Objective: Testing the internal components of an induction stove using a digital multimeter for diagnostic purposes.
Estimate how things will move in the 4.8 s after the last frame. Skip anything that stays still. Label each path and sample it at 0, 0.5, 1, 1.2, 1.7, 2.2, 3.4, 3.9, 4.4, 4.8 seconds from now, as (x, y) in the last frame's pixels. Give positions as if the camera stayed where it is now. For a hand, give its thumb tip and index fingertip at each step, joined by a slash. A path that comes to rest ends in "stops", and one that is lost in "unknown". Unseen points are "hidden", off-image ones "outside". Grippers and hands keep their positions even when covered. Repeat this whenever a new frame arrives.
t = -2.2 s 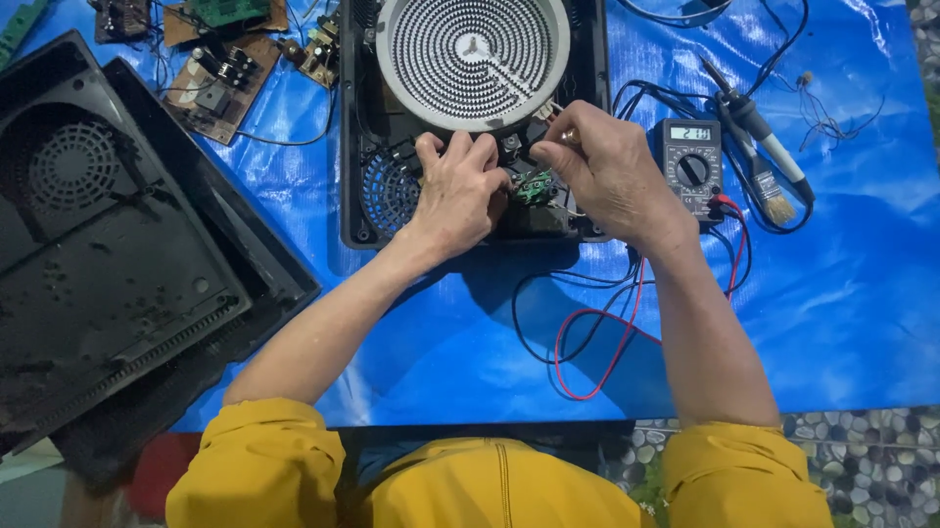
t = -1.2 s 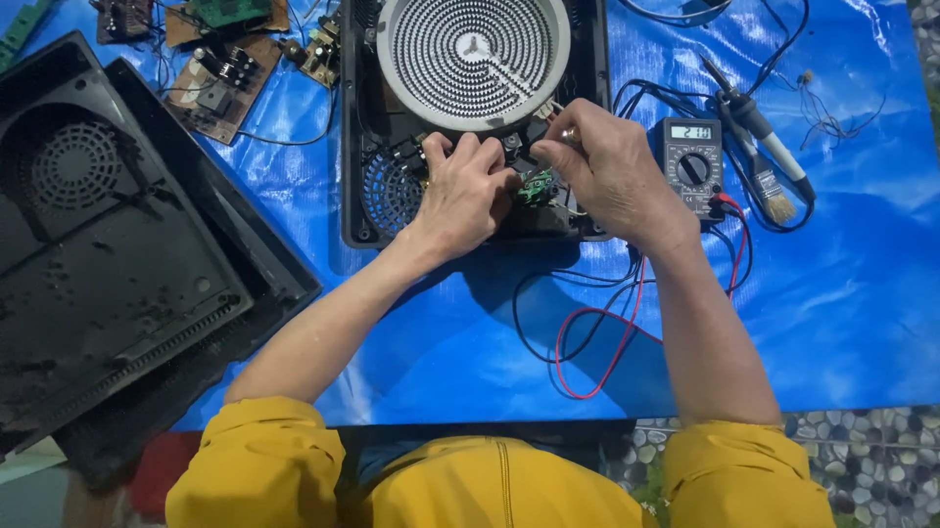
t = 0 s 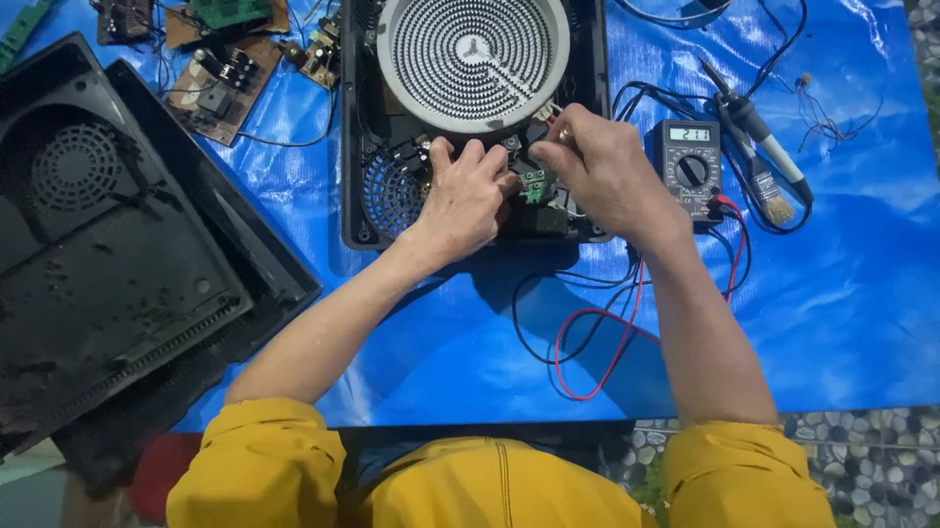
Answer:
thin screwdriver with brass cap: (555, 155) (556, 151) (556, 150) (557, 150) (576, 150) (576, 150) (558, 161) stops
left hand: (496, 191)/(500, 191) (499, 191)/(505, 187) (493, 190)/(498, 190) (495, 192)/(501, 191) (512, 193)/(513, 185) (518, 194)/(514, 184) (496, 199)/(514, 185) (500, 194)/(513, 187) (502, 196)/(515, 184) (506, 199)/(511, 185)
right hand: (536, 146)/(553, 153) (539, 138)/(553, 140) (539, 137)/(558, 141) (538, 135)/(556, 142) (562, 128)/(581, 130) (562, 126)/(579, 130) (542, 140)/(559, 140) (541, 148)/(553, 143) (539, 136)/(553, 136) (540, 134)/(555, 134)

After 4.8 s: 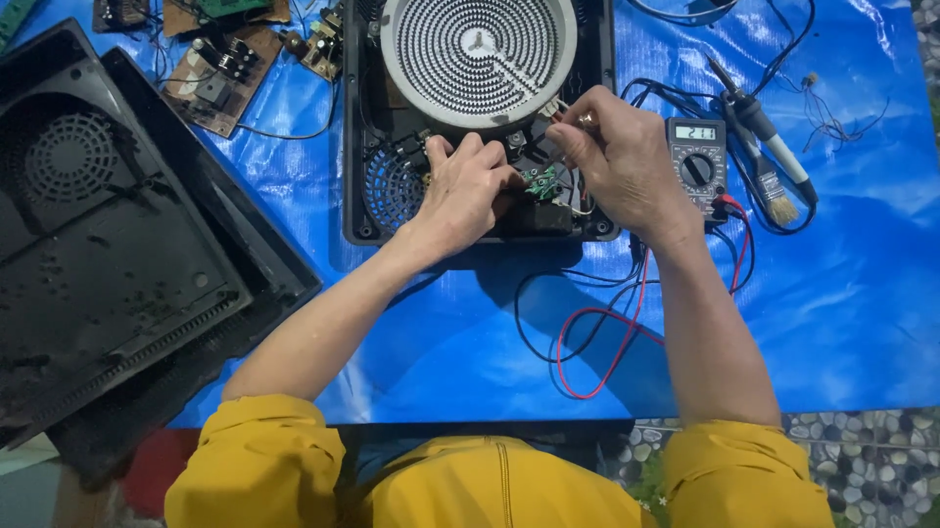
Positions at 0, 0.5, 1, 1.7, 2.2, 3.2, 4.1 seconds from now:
thin screwdriver with brass cap: (567, 151) (576, 145) (573, 149) (554, 161) (593, 128) (564, 146) (565, 142)
left hand: (511, 195)/(517, 181) (503, 195)/(512, 185) (496, 193)/(514, 180) (504, 202)/(515, 186) (494, 173)/(491, 166) (496, 198)/(492, 190) (503, 193)/(502, 182)
right hand: (550, 130)/(565, 130) (562, 123)/(578, 122) (558, 129)/(576, 132) (541, 148)/(548, 147) (589, 109)/(598, 107) (554, 117)/(564, 126) (555, 113)/(561, 120)

